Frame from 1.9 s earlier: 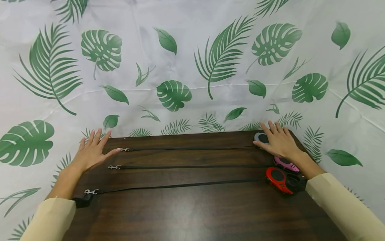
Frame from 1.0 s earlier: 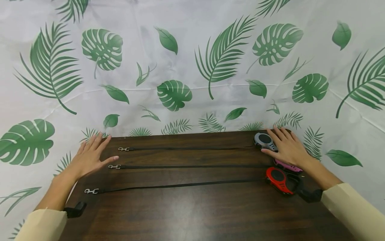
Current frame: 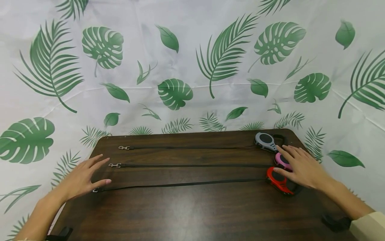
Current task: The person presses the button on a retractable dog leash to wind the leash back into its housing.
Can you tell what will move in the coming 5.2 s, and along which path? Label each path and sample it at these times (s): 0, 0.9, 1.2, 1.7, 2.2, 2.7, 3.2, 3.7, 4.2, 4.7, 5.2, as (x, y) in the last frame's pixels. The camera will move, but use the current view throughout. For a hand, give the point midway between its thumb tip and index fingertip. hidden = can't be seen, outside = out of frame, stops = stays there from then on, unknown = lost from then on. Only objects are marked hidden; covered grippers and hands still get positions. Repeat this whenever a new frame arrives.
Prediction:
red retractable dog leash: (282, 180) (282, 180) (282, 180) (282, 180) (281, 179) (282, 180) (282, 179) (282, 175) (282, 172) (283, 168) (284, 167)
left hand: (112, 170) (105, 187) (104, 190) (104, 191) (104, 191) (104, 193) (104, 188) (105, 184) (108, 183) (108, 183) (107, 177)
right hand: (277, 158) (284, 179) (283, 184) (283, 186) (282, 187) (283, 186) (284, 185) (286, 181) (287, 174) (287, 166) (288, 163)

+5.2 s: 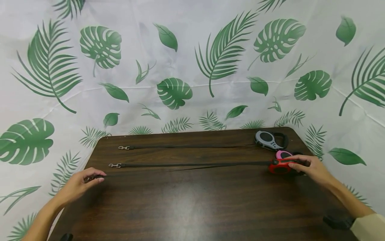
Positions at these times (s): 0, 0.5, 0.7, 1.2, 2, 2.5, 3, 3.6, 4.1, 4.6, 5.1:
red retractable dog leash: (285, 166) (287, 164) (288, 164) (288, 163) (289, 162) (288, 161) (287, 162) (285, 162) (280, 161) (278, 162) (274, 163)
left hand: (107, 177) (106, 172) (107, 170) (105, 170) (104, 171) (105, 170) (106, 169) (108, 169) (109, 170) (113, 170) (116, 170)
right hand: (289, 161) (293, 156) (294, 154) (295, 154) (297, 154) (297, 152) (294, 154) (290, 153) (285, 153) (283, 154) (279, 155)

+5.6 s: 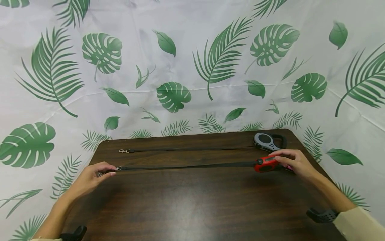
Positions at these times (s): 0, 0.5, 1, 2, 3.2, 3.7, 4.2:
red retractable dog leash: (269, 164) (265, 164) (261, 165) (251, 165) (243, 166) (239, 166) (236, 166)
right hand: (275, 156) (272, 156) (267, 156) (257, 157) (249, 158) (246, 158) (242, 158)

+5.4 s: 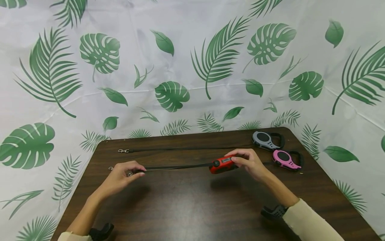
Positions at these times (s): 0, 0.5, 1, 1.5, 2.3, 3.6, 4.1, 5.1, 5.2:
red retractable dog leash: (224, 165) (221, 166) (218, 167) (215, 168) (212, 169) (206, 171) (204, 171) (200, 172) (200, 173)
left hand: (147, 173) (150, 174) (153, 174) (157, 174) (163, 173) (177, 174) (179, 174) (186, 176) (186, 176)
right hand: (231, 157) (228, 158) (225, 159) (223, 161) (218, 163) (211, 166) (209, 166) (205, 168) (204, 168)

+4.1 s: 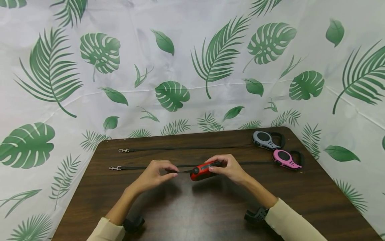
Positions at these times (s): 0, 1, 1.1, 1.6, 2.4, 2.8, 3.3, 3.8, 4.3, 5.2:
red retractable dog leash: (205, 171) (201, 172) (201, 172) (201, 172) (198, 171) (196, 174) (195, 180) (194, 186) (192, 186) (191, 190)
left hand: (180, 174) (186, 175) (187, 175) (188, 174) (190, 175) (193, 177) (190, 180) (188, 182) (186, 181) (185, 186)
right hand: (210, 166) (205, 167) (205, 167) (204, 167) (204, 168) (202, 170) (198, 175) (196, 177) (196, 177) (195, 181)

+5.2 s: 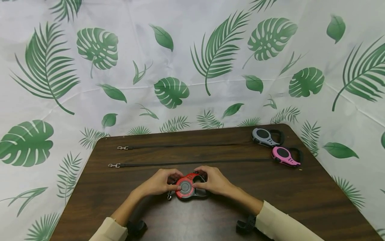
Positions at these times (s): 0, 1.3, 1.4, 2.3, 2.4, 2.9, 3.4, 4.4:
left hand: (184, 183) (166, 174) (163, 174) (140, 166) (137, 165) (132, 163) (129, 162) (129, 164)
right hand: (194, 178) (216, 169) (219, 168) (251, 160) (254, 159) (272, 156) (284, 156) (288, 159)

